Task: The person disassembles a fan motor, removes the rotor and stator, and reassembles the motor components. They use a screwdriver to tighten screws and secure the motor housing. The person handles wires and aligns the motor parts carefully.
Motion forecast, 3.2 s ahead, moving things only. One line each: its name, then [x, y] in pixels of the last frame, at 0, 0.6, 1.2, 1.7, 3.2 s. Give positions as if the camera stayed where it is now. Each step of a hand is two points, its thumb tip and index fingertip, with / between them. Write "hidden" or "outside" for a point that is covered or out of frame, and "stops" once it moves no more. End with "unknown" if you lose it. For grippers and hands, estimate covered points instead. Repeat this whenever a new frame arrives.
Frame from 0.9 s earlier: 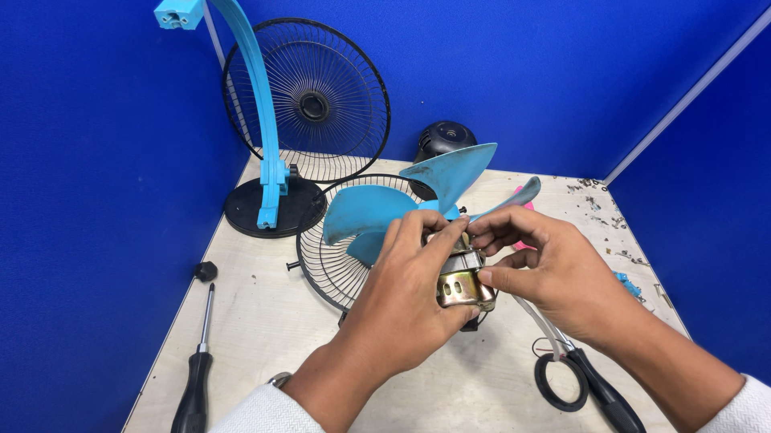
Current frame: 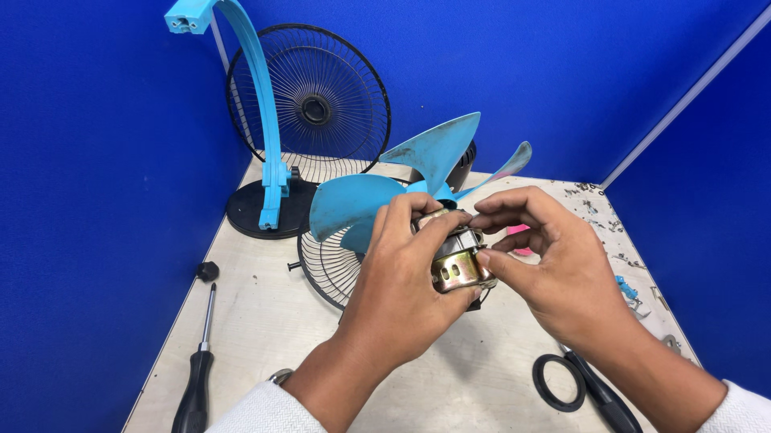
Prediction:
metal fan motor with blue blades: [455, 247] [456, 252] [428, 269] [426, 260] [424, 264]
left hand: [478, 291]/[460, 218] [481, 307]/[464, 227] [447, 310]/[427, 247] [442, 302]/[420, 250] [435, 299]/[417, 247]
right hand: [484, 260]/[480, 213] [483, 265]/[487, 222] [444, 275]/[440, 266] [438, 264]/[433, 251] [507, 299]/[502, 291]

